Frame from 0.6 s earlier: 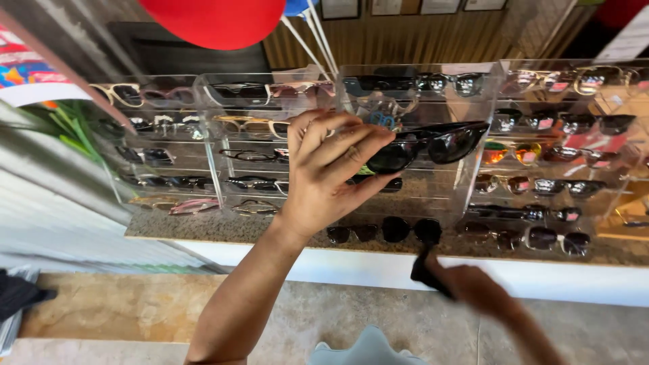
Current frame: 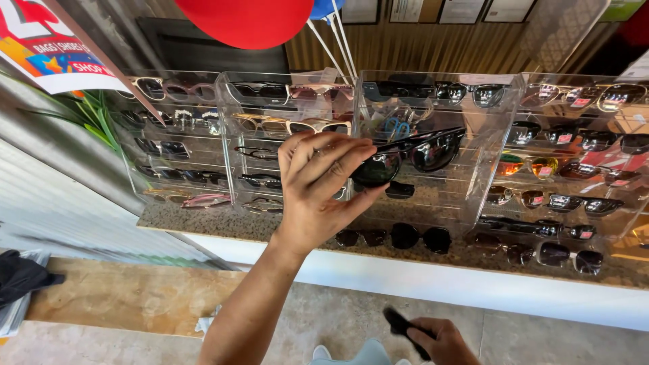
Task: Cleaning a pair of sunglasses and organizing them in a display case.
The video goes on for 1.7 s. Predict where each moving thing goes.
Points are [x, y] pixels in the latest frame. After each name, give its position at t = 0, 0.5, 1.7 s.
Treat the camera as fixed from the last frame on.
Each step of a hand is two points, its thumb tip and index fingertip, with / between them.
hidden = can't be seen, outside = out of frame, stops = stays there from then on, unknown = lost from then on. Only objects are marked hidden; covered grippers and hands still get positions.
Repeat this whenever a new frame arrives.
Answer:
black sunglasses: [408, 157] [406, 162] [420, 192]
black cleaning cloth: [406, 330] [413, 303] [398, 209]
left hand: [384, 182]/[372, 149] [382, 187]/[372, 154] [396, 232]/[384, 191]
right hand: [413, 328]/[408, 325] [433, 283]/[421, 278] [399, 226]/[400, 205]

